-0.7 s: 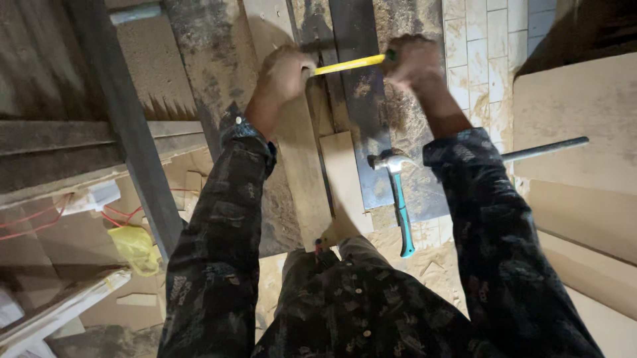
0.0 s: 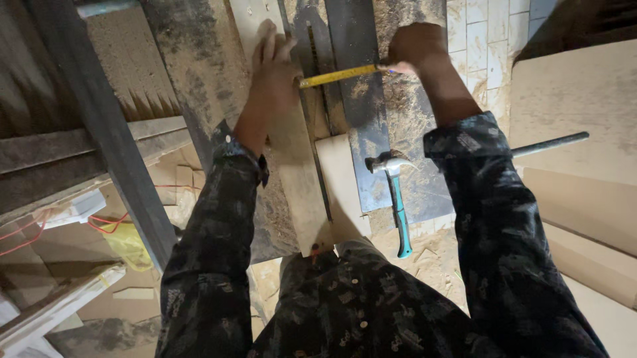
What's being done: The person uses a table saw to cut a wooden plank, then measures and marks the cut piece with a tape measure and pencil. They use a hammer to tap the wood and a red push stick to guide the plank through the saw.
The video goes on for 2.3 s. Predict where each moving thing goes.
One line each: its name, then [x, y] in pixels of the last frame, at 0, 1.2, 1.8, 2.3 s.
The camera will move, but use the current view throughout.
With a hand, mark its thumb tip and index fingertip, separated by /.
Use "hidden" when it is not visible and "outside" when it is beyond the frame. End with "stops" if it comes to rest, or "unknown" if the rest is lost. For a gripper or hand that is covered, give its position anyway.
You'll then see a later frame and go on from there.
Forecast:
tape measure with yellow blade: [366, 70] [372, 125] stops
left hand: [294, 84]/[301, 81] [311, 143]/[309, 128] [312, 137]/[309, 123] [315, 134]/[314, 119]
right hand: [373, 68]/[401, 67] [382, 119]/[405, 122] [377, 119]/[388, 115] [376, 119]/[399, 110]

